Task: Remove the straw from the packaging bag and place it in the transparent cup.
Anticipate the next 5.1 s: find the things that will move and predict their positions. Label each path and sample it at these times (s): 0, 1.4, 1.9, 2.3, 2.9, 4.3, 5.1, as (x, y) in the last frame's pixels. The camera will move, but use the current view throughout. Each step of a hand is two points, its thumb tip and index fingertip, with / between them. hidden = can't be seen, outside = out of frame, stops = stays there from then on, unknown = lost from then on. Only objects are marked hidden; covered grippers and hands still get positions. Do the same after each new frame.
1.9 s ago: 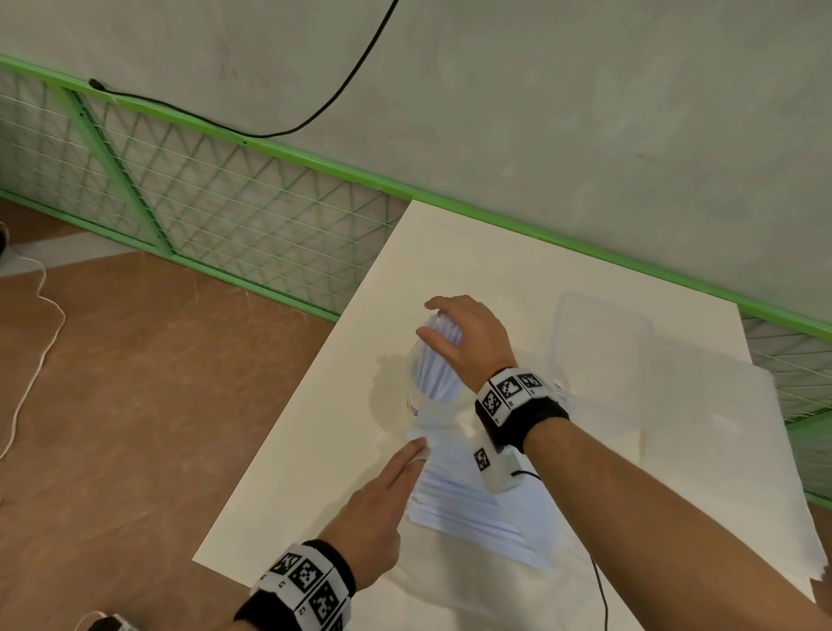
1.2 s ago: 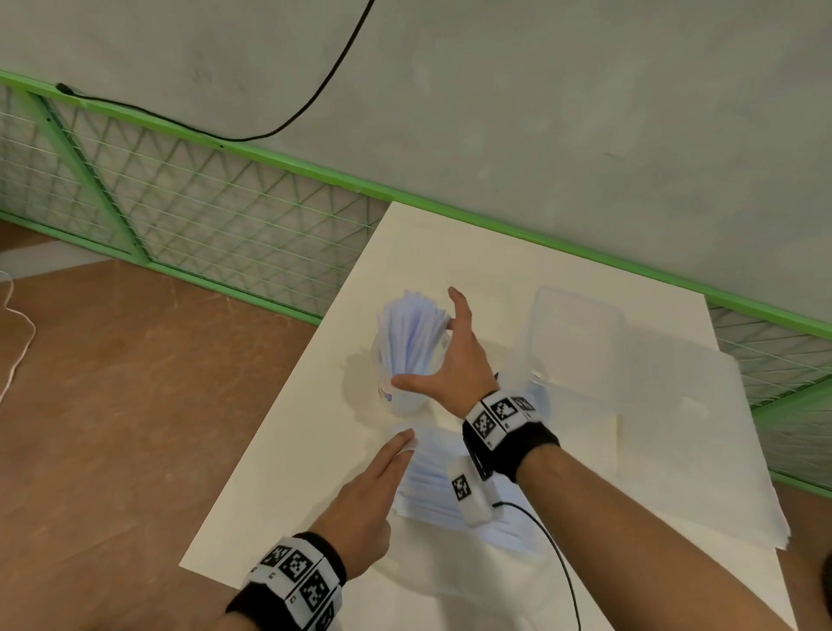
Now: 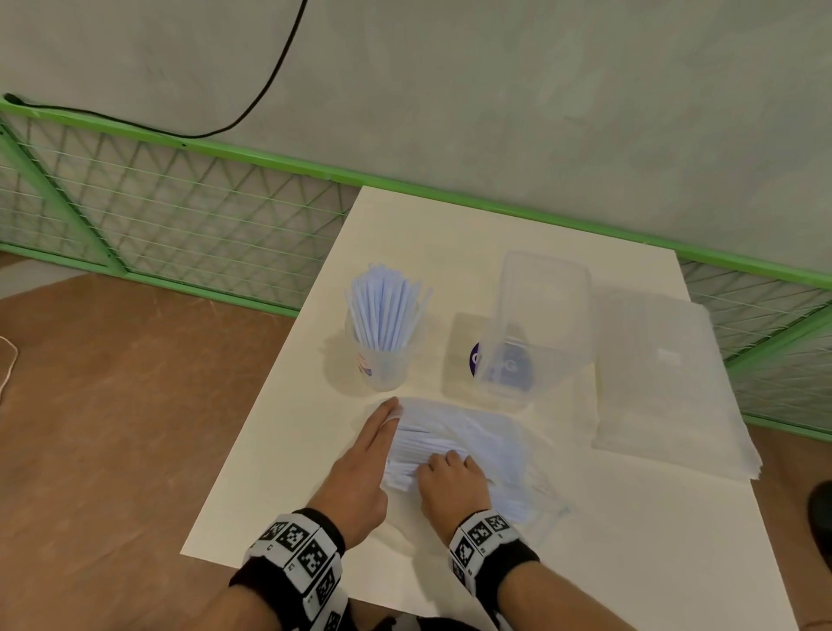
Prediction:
bunch of pale blue wrapped straws: hidden (476, 467) (487, 276) (403, 284) hidden hidden hidden
left hand: (370, 484)/(399, 401) (374, 471)/(404, 392) (369, 475)/(400, 395) (366, 466)/(394, 389) (363, 462)/(395, 385) (357, 467)/(389, 391) (357, 466)/(388, 390)
right hand: (443, 525)/(436, 504) (450, 467)/(464, 476) (463, 262)/(463, 267) (382, 268)/(391, 278) (406, 252)/(414, 228) (339, 295)/(352, 268) (344, 297)/(344, 288)

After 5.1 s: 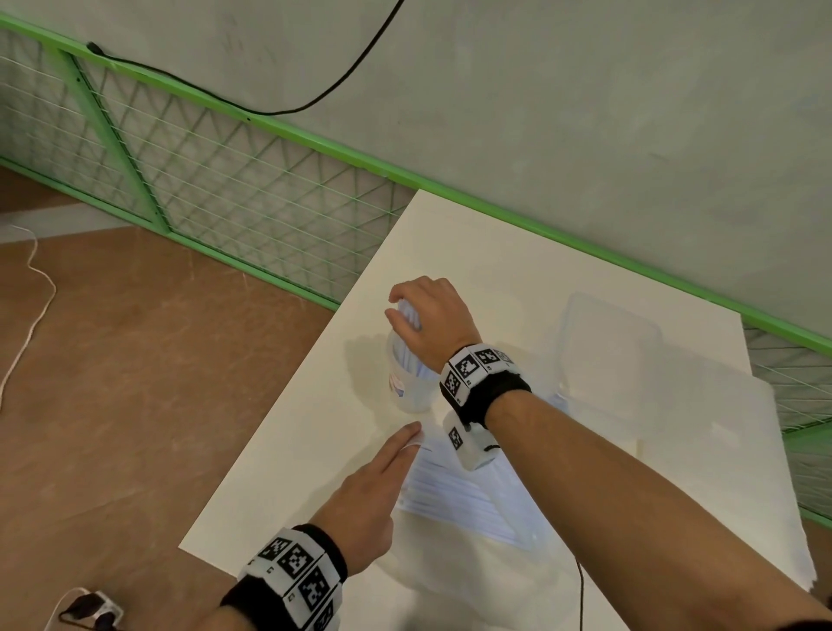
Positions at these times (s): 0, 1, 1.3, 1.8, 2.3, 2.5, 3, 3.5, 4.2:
bunch of pale blue wrapped straws: hidden hidden hidden hidden hidden hidden (477, 524) (504, 523) (519, 529)
left hand: (377, 499)/(423, 422) (392, 500)/(438, 425) (419, 514)/(469, 439) (408, 512)/(459, 438) (405, 513)/(454, 435) (403, 511)/(452, 435) (396, 510)/(441, 430) stops
right hand: (392, 312)/(392, 302) (454, 501)/(429, 499) (467, 584)/(458, 543) (471, 536)/(459, 517) (468, 530)/(458, 506) (462, 538)/(459, 508) (459, 526)/(466, 508) (473, 517)/(487, 513) (483, 507)/(491, 516)

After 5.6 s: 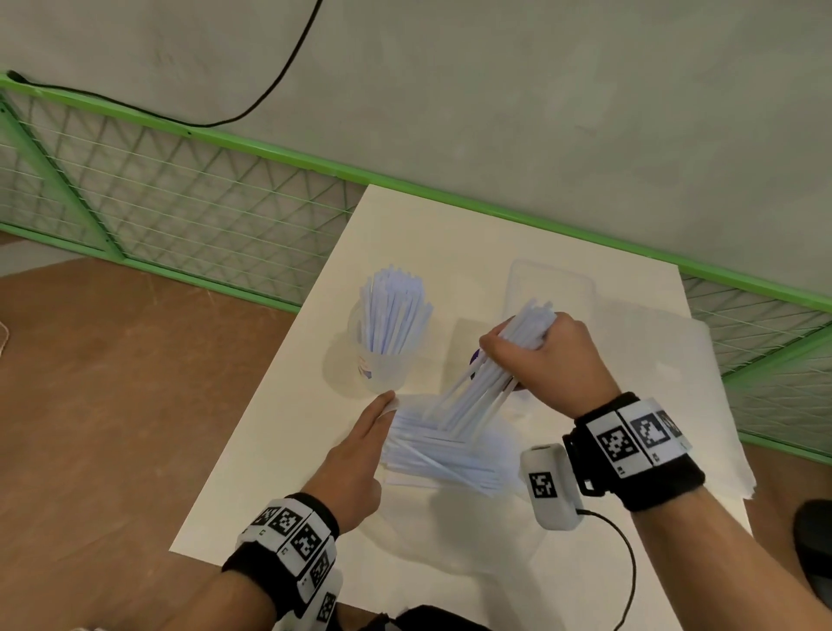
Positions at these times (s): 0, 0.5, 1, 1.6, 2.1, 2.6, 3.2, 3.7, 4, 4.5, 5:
bunch of pale blue wrapped straws: (498, 368) (435, 267) hidden hidden hidden hidden hidden hidden hidden hidden hidden
bunch of pale blue wrapped straws: hidden hidden hidden hidden hidden hidden hidden hidden hidden (421, 482) (457, 456)
right hand: (486, 338)/(490, 348) (431, 237)/(433, 244) (373, 292)/(403, 220) (418, 462)/(410, 443) (443, 481)/(427, 462) (435, 473)/(418, 453) (424, 481)/(418, 462) (426, 483)/(417, 452) (426, 480)/(418, 459) (418, 487)/(417, 469) (423, 443)/(432, 467)

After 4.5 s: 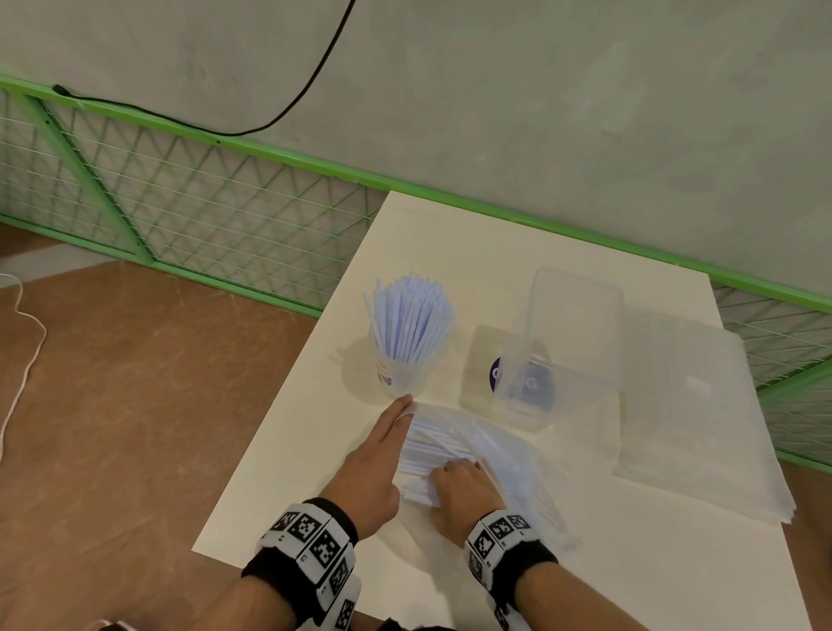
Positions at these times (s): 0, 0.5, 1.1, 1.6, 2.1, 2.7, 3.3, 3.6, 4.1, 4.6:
bunch of pale blue wrapped straws: (439, 492) (479, 468) (481, 487) (498, 346) (427, 302) hidden hidden hidden hidden hidden
left hand: (380, 483)/(418, 404) (380, 477)/(416, 399) (385, 478)/(421, 400) (373, 478)/(413, 403) (374, 469)/(407, 393) (373, 472)/(408, 395) (370, 472)/(406, 396) stops
right hand: (437, 497)/(436, 479) (444, 453)/(453, 478) (459, 483)/(485, 508) (478, 326)/(482, 336) (401, 289)/(419, 285) (399, 334)/(409, 282) (378, 333)/(391, 274) (368, 315)/(373, 287) (377, 306)/(376, 257) (382, 305)/(371, 299)

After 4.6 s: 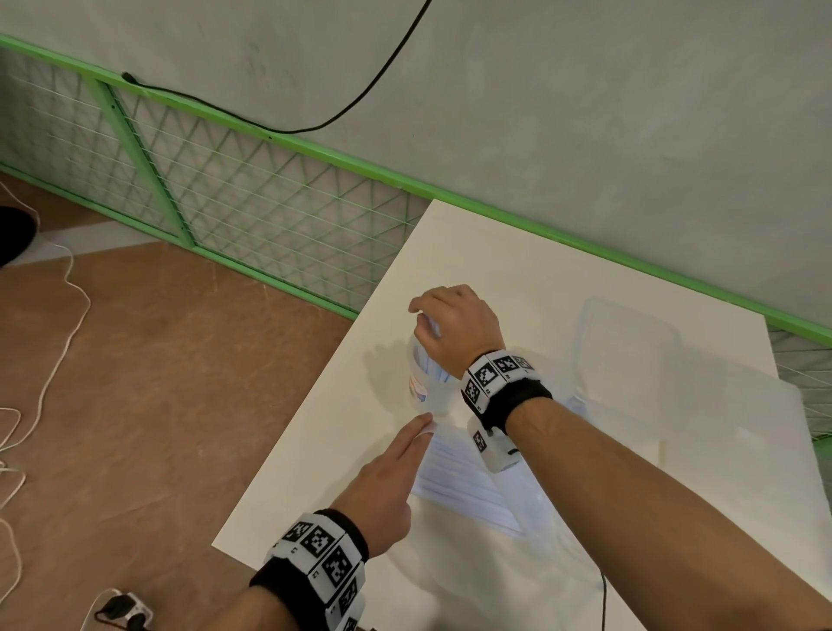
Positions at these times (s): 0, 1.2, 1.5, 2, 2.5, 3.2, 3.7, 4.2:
bunch of pale blue wrapped straws: hidden hidden hidden hidden (468, 518) (495, 506) (516, 511) (521, 514)
left hand: (392, 493)/(437, 418) (392, 493)/(447, 421) (414, 506)/(468, 434) (414, 518)/(463, 441) (411, 518)/(457, 438) (409, 511)/(456, 433) (413, 506)/(455, 428) (411, 505)/(454, 425)
right hand: (423, 320)/(412, 313) (457, 524)/(440, 502) (477, 538)/(463, 490) (490, 519)/(475, 478) (483, 519)/(473, 496) (473, 500)/(484, 514) (479, 504)/(492, 504) (501, 502)/(516, 531)

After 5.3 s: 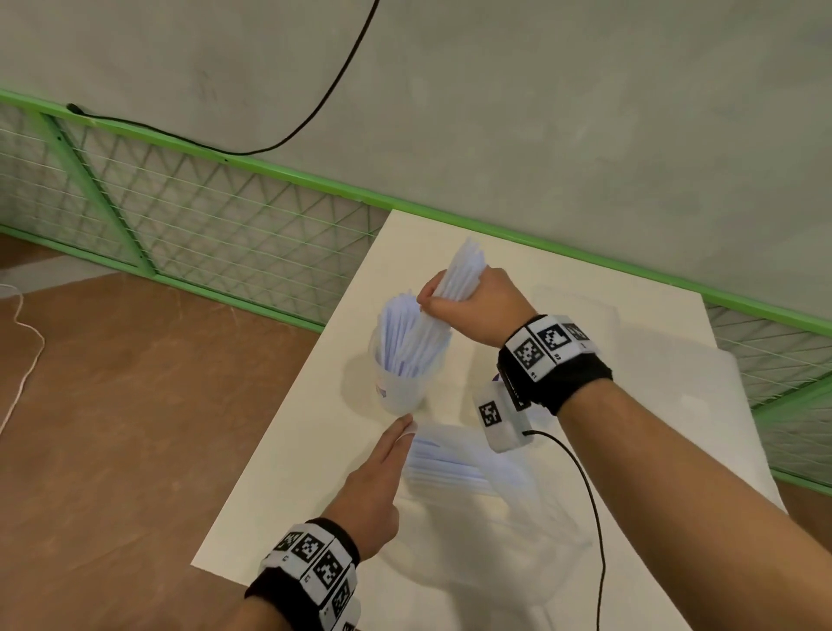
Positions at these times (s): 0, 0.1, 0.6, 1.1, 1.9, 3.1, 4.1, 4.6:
bunch of pale blue wrapped straws: hidden hidden hidden hidden hidden hidden (431, 499) (477, 481)
right hand: (428, 298)/(427, 304) (416, 313)/(418, 309) (417, 307)/(450, 247) (381, 356)/(403, 288) (367, 349)/(362, 298) (452, 506)/(434, 475) (431, 504)/(432, 485) (439, 483)/(448, 480)

